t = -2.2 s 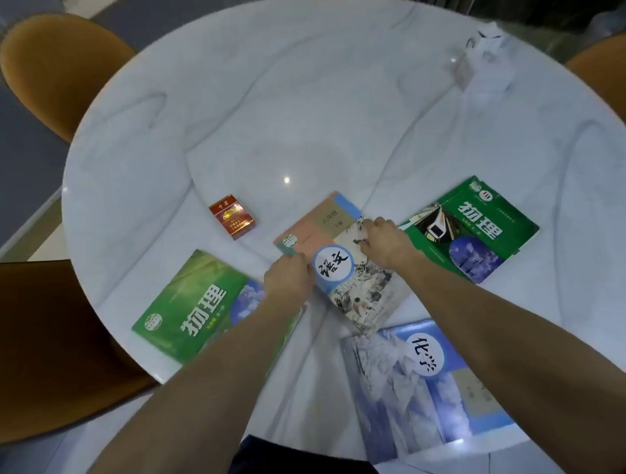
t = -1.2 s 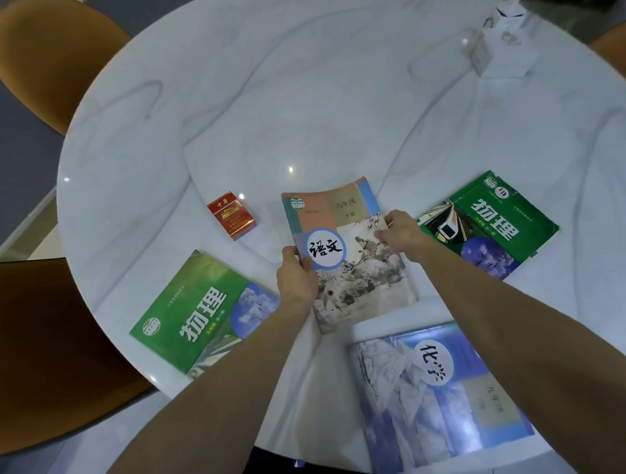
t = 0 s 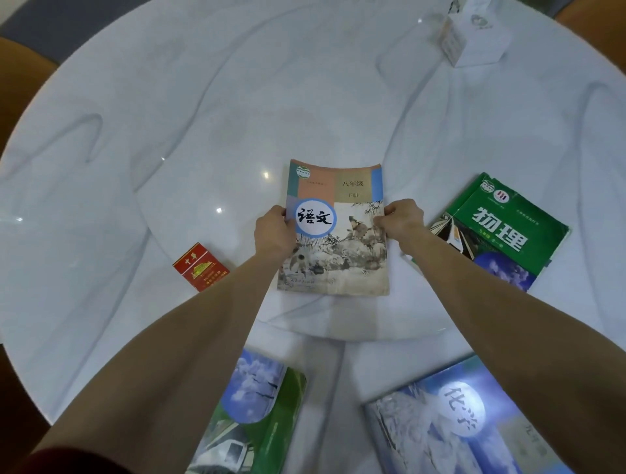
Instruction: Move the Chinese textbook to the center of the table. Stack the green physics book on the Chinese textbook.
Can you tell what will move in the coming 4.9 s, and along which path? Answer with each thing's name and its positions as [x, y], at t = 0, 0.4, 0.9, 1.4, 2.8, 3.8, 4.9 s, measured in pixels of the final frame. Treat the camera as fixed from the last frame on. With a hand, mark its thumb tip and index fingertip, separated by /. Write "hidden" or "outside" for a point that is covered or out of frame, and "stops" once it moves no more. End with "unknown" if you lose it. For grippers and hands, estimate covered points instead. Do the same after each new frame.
dark green physics book: [491, 242] [491, 242] [491, 242] [491, 242] [477, 222] [340, 222] [336, 226]
left hand: [286, 219]/[284, 218] [300, 212]/[301, 219] [377, 220]/[375, 205] [454, 231]/[456, 220] [433, 205]/[423, 199] [295, 222]/[287, 219] [292, 234]/[282, 238]
right hand: [382, 223]/[386, 224] [389, 220]/[390, 226] [459, 244]/[464, 243] [542, 269]/[548, 263] [529, 242]/[533, 228] [381, 228]/[382, 228] [371, 231]/[381, 243]

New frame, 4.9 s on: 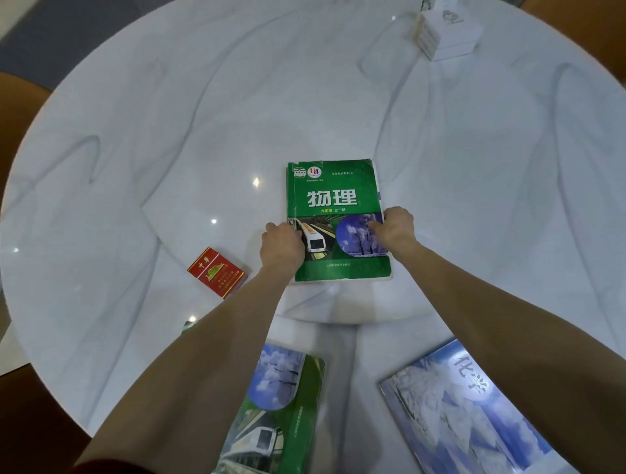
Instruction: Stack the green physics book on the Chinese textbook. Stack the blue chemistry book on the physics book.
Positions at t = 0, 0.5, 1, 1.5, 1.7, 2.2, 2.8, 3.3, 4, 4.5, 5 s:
blue chemistry book: [468, 415] [468, 415] [468, 415] [468, 415] [468, 415] [487, 415] [482, 344] [388, 231] [340, 218] stops
left hand: [296, 230]/[286, 235] [311, 229]/[307, 226] [418, 277]/[413, 266] [454, 349]/[448, 333] [452, 360]/[442, 342] [463, 363]/[480, 357] [432, 300]/[444, 288] [333, 220]/[334, 208] [291, 213]/[291, 207] [286, 220]/[285, 226] [274, 222]/[275, 229]
right hand: [370, 220]/[380, 231] [405, 234]/[403, 232] [493, 323]/[487, 322] [535, 425]/[536, 423] [532, 454]/[537, 457] [526, 466]/outside [556, 379]/[564, 378] [453, 232]/[451, 216] [386, 207]/[384, 199] [388, 210]/[385, 205] [380, 197]/[382, 192]

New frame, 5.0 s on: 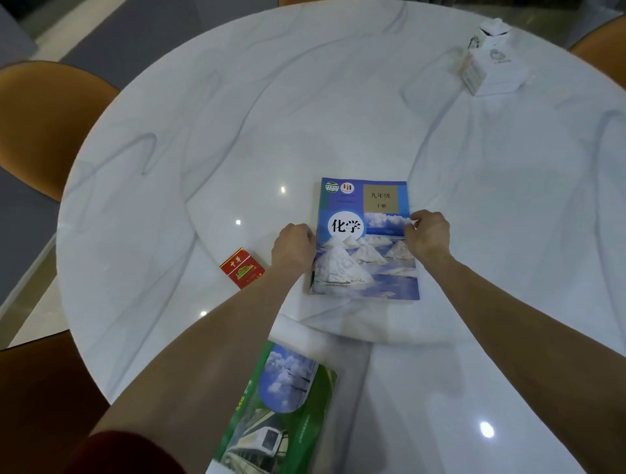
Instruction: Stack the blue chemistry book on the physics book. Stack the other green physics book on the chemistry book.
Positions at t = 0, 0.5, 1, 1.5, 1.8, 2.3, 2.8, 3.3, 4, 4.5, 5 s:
light green physics book: [269, 406] [269, 406] [269, 406] [269, 406] [245, 414] [246, 413] [225, 408] [285, 307] [369, 225] [373, 230] [367, 234]
left hand: [305, 234]/[304, 240] [262, 279]/[256, 277] [193, 391]/[195, 376] [202, 438]/[187, 425] [214, 432]/[176, 431] [206, 440]/[174, 423] [170, 421]/[137, 397] [225, 301]/[205, 270] [326, 208]/[325, 184] [333, 211]/[334, 192] [329, 221]/[318, 227]
right hand: [410, 222]/[412, 217] [339, 248]/[338, 240] [264, 328]/[265, 313] [259, 365]/[264, 338] [259, 370]/[278, 340] [261, 372]/[280, 339] [261, 357]/[273, 337] [329, 280]/[337, 257] [413, 222]/[421, 209] [410, 230]/[414, 225] [411, 234]/[410, 233]

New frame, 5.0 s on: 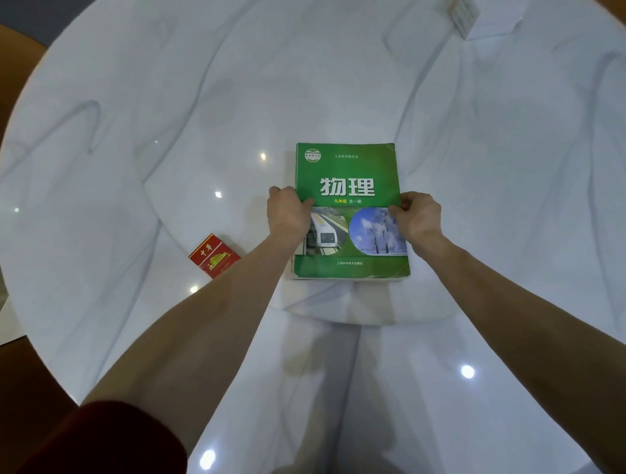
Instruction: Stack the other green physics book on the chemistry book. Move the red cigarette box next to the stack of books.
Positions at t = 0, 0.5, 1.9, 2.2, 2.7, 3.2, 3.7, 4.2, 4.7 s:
red cigarette box: [215, 257] [215, 257] [215, 257] [219, 260] [222, 252] [281, 226] [422, 245] [569, 298] [616, 303]
left hand: [308, 197]/[297, 203] [305, 195]/[297, 202] [223, 265]/[204, 243] [237, 281]/[213, 252] [231, 273]/[217, 243] [291, 252]/[282, 211] [428, 276]/[423, 234] [574, 330]/[568, 287] [616, 331]/[608, 293]
right hand: [398, 206]/[397, 205] [398, 207]/[397, 212] [237, 242]/[240, 228] [228, 259]/[232, 246] [232, 256]/[232, 240] [295, 232]/[296, 217] [441, 255]/[439, 237] [597, 315]/[585, 297] outside/[621, 306]

